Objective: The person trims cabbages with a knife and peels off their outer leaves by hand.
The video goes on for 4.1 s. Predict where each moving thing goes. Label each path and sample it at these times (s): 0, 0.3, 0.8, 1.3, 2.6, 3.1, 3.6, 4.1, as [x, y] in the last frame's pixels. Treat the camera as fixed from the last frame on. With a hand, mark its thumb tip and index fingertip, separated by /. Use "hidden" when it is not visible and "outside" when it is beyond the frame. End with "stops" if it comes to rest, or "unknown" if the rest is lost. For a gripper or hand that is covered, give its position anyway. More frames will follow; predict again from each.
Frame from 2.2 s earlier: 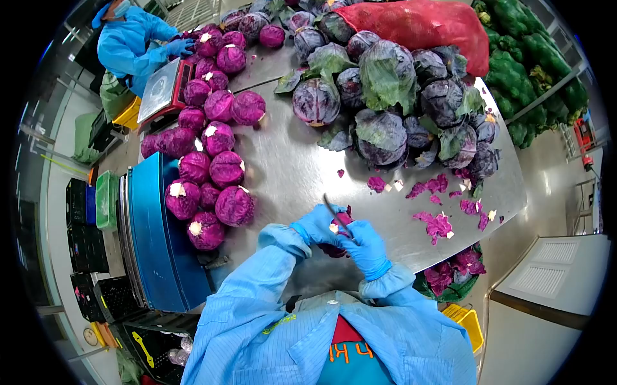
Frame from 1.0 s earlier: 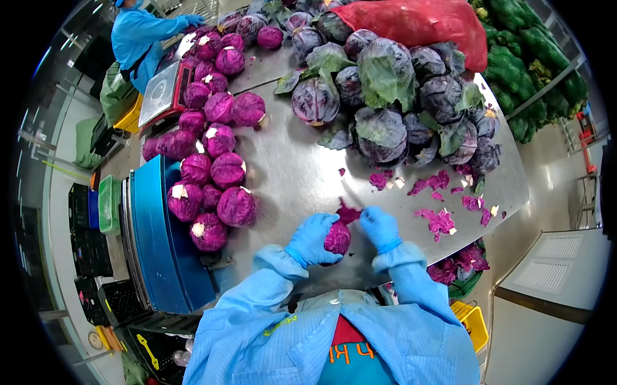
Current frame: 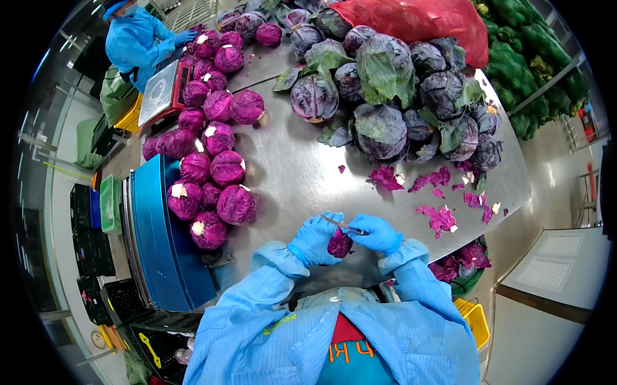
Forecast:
curved knife with wooden handle: [343, 226] [396, 182] [350, 228] [358, 226] hidden hidden [371, 243] [374, 216]
peeled bright purple cabbage: [336, 242] [333, 237] [321, 242] [328, 242] [356, 235] [360, 237] [368, 235] [367, 229]
left hand: [340, 256]/[343, 219] [337, 254]/[336, 213] [313, 239]/[314, 224] [329, 241]/[320, 222] [357, 253]/[357, 214] [364, 254]/[353, 213] [377, 248]/[357, 212] [378, 244]/[357, 209]
right hand: [352, 235]/[347, 227] [380, 189]/[385, 178] [341, 233]/[339, 224] [350, 235]/[350, 232] [435, 223]/[440, 207] [431, 244]/[426, 247] [374, 259]/[379, 263] [382, 231]/[386, 239]

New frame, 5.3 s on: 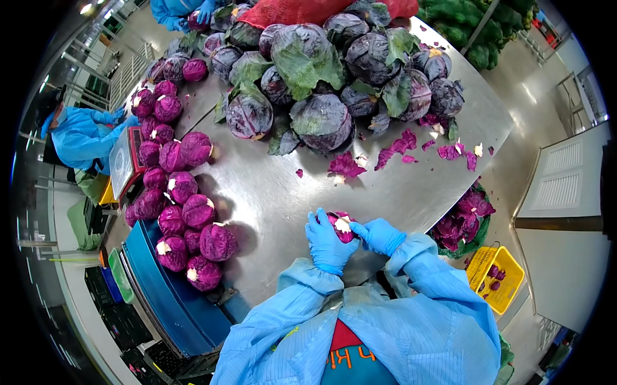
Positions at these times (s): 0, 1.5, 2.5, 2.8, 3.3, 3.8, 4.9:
curved knife with wooden handle: hidden [336, 206] [428, 182] [404, 197] [354, 227] [346, 231] [340, 235]
peeled bright purple cabbage: [338, 228] [347, 229] [315, 254] [317, 253] [314, 249] [316, 246] [323, 241]
curled purple cabbage leaf: hidden hidden [413, 197] [433, 192] stops
small purple cabbage leaf: hidden hidden hidden hidden hidden [338, 248] [398, 177]
left hand: [354, 240]/[320, 210] [363, 240]/[343, 220] [330, 270]/[307, 243] [328, 271]/[308, 242] [319, 251]/[294, 235] [327, 249]/[299, 233] [310, 236]/[318, 227]
right hand: [350, 226]/[361, 244] [346, 230]/[350, 223] [428, 197]/[431, 184] [352, 227]/[353, 217] [342, 240]/[343, 239] [335, 235]/[337, 235] [341, 251]/[341, 234]

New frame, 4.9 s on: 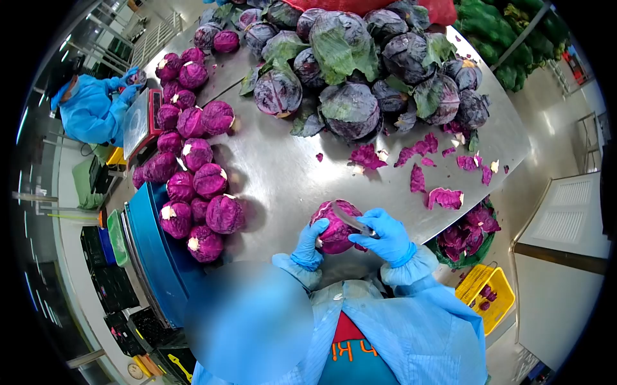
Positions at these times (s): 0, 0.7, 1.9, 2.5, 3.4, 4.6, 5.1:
curved knife with wooden handle: [356, 223] [430, 198] [368, 216] hidden hidden [494, 209] [454, 221]
peeled bright purple cabbage: [335, 227] [345, 246] [353, 257] [348, 234] [345, 226] [331, 221] [316, 232]
broad purple cabbage leaf: hidden hidden [370, 214] [418, 180] stops
left hand: [324, 220]/[332, 213] [325, 244]/[350, 226] [349, 261]/[366, 229] [349, 254]/[357, 216] [349, 246]/[333, 204] [326, 229]/[327, 202] [303, 216]/[327, 210]
right hand: [354, 239]/[357, 222] [414, 195]/[422, 184] [384, 215]/[383, 205] [388, 198]/[387, 189] [364, 223]/[365, 219] [480, 207]/[479, 213] [423, 202]/[425, 190]

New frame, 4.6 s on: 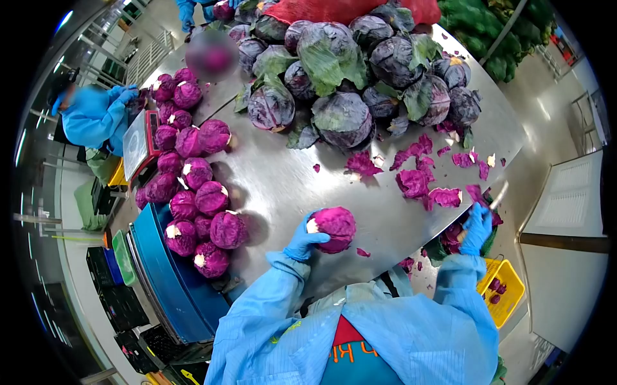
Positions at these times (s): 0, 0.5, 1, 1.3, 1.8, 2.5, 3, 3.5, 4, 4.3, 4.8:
curved knife with wooden handle: [493, 204] [452, 219] [383, 240] [402, 221] [382, 268] [385, 222] [369, 251] [295, 217] [306, 231] [313, 226] [424, 212]
peeled bright purple cabbage: [332, 230] [318, 241] [330, 252] [366, 234] [366, 237] [346, 229] [352, 215] [210, 221] [158, 167] [162, 160] [173, 158]
left hand: [327, 238]/[327, 212] [304, 227]/[327, 219] [300, 243]/[331, 226] [332, 293]/[351, 245] [355, 279]/[359, 202] [355, 249]/[324, 210] [290, 231]/[276, 205] [218, 225]/[197, 205] [177, 163]/[157, 143] [182, 163]/[157, 144] [323, 199]/[321, 163]
right hand: [478, 203]/[478, 209] [420, 204]/[422, 192] [365, 262]/[363, 230] [395, 234]/[380, 217] [388, 220]/[366, 218] [374, 231]/[368, 209] [372, 210]/[351, 209] [283, 214]/[280, 211] [296, 235]/[295, 229] [302, 227]/[300, 219] [419, 210]/[426, 190]

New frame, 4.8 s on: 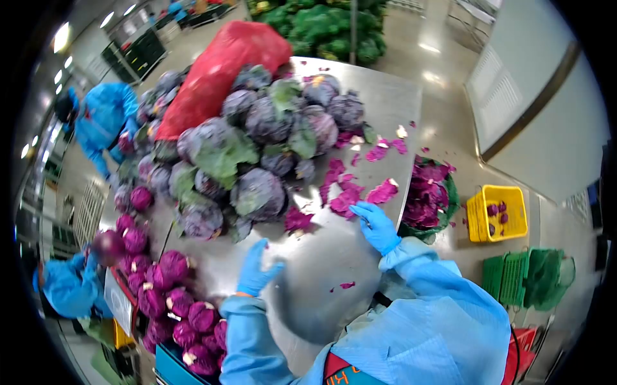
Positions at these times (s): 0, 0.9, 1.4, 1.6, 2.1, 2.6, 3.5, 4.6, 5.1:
curved knife with wooden handle: [365, 220] [410, 150] [414, 171] [361, 212] [341, 237] [349, 221] [401, 140] [367, 185] [322, 223]
dark gray-purple cabbage: [346, 112] [346, 112] [346, 112] [346, 112] [346, 112] [346, 112] [346, 112] [360, 218] [337, 248]
crumpled purple cabbage leaf: [299, 220] [403, 179] hidden hidden hidden hidden hidden hidden hidden
curled purple cabbage leaf: [382, 192] [426, 186] hidden hidden hidden hidden hidden hidden hidden
broad purple cabbage leaf: [345, 200] [399, 174] hidden hidden hidden hidden hidden hidden hidden
gray-green outer cabbage leaves: hidden hidden hidden hidden hidden hidden hidden [333, 203] [354, 264]
left hand: [280, 267]/[261, 241] [429, 198]/[411, 167] [423, 195]/[422, 192] [373, 217]/[367, 212] [359, 237]/[349, 239] [361, 225]/[359, 227] [407, 155]/[400, 153] [353, 213]/[346, 212] [333, 238]/[323, 233]
right hand: [361, 222]/[353, 204] [418, 159]/[407, 151] [424, 167]/[416, 164] [412, 182]/[410, 173] [413, 212]/[413, 207] [418, 177]/[419, 168] [393, 146]/[384, 149] [370, 199]/[363, 189] [334, 236]/[336, 227]

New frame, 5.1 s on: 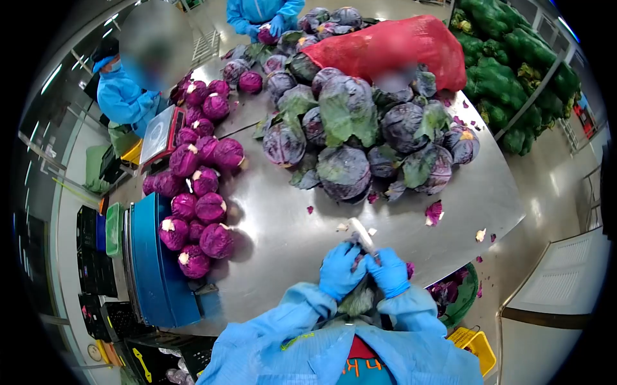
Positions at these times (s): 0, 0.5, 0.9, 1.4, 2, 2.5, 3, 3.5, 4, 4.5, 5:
curved knife with wooden handle: [367, 242] [434, 245] [454, 263] [385, 241] [424, 274] [370, 276] [370, 267] [370, 258] [387, 268] hidden hidden
dark gray-purple cabbage: [357, 269] [339, 267] [354, 265] [360, 269] [353, 267] [354, 265] [351, 262] [350, 264] [350, 267] [341, 272] [313, 277]
gray-green outer cabbage leaves: [358, 296] [398, 272] [391, 315] hidden hidden hidden hidden hidden hidden hidden hidden
gray-purple outer cabbage leaf: hidden hidden hidden [377, 242] [449, 290] [449, 290] [449, 290] [449, 290] [449, 290] [449, 290] hidden
gray-purple outer cabbage leaf: hidden hidden hidden hidden hidden hidden hidden hidden [374, 277] [411, 264] [454, 273]
gray-purple outer cabbage leaf: hidden hidden hidden hidden hidden hidden hidden hidden hidden [348, 251] [405, 266]
left hand: [364, 262]/[361, 251] [345, 270]/[340, 247] [370, 278]/[361, 243] [372, 287]/[368, 249] [363, 290]/[352, 254] [365, 286]/[351, 252] [366, 277]/[348, 246] [360, 285]/[344, 249] [360, 277]/[342, 248] [349, 296]/[332, 260] [304, 279]/[306, 263]
right hand: [365, 260]/[373, 255] [427, 258]/[428, 262] [442, 261]/[450, 253] [379, 252]/[386, 251] [415, 289]/[420, 283] [371, 293]/[373, 290] [365, 276]/[369, 271] [360, 272]/[364, 271] [368, 282]/[376, 276] [355, 257]/[355, 243] [418, 275]/[424, 264]

